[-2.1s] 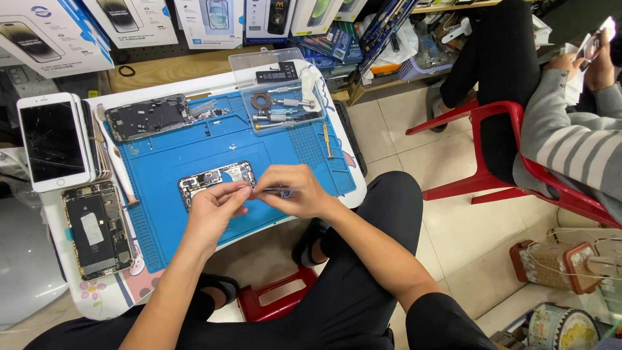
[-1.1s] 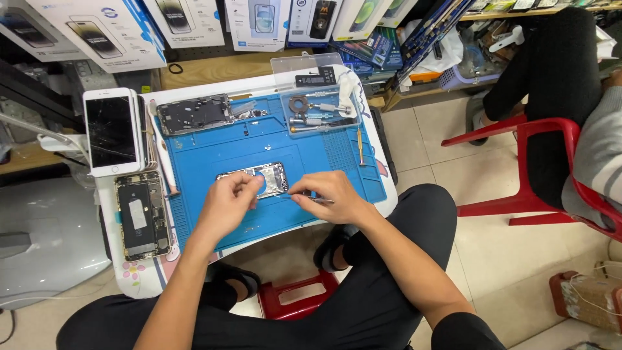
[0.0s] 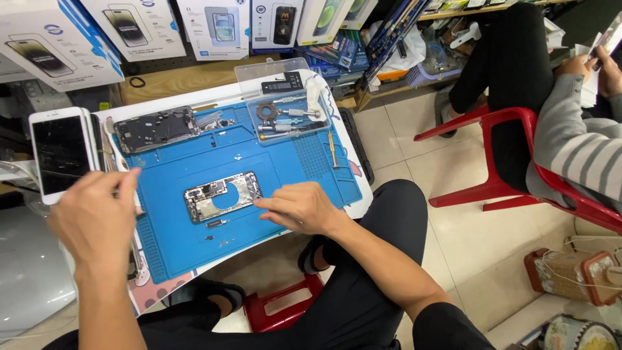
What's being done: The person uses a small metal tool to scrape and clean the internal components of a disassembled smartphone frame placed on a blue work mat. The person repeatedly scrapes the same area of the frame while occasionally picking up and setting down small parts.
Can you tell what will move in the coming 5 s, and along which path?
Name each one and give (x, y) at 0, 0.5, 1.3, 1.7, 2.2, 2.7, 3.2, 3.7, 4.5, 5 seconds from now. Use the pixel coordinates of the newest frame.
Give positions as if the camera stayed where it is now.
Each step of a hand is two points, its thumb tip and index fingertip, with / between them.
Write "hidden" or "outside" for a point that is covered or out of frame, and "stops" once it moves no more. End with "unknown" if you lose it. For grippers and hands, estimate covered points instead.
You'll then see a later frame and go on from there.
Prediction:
thin metal scraping tool: (280, 213) (278, 205) (277, 203) (278, 175) (275, 178) (257, 192) stops
left hand: (138, 171)/(130, 180) (134, 154)/(137, 144) (242, 206)/(244, 199) (199, 194)/(204, 192) (230, 207)/(227, 192) (232, 204)/(227, 193) stops
right hand: (259, 214)/(254, 203) (257, 202)/(249, 199) (252, 208)/(249, 205) (262, 183)/(261, 179) (261, 183)/(259, 179) (246, 192)/(239, 193) stops

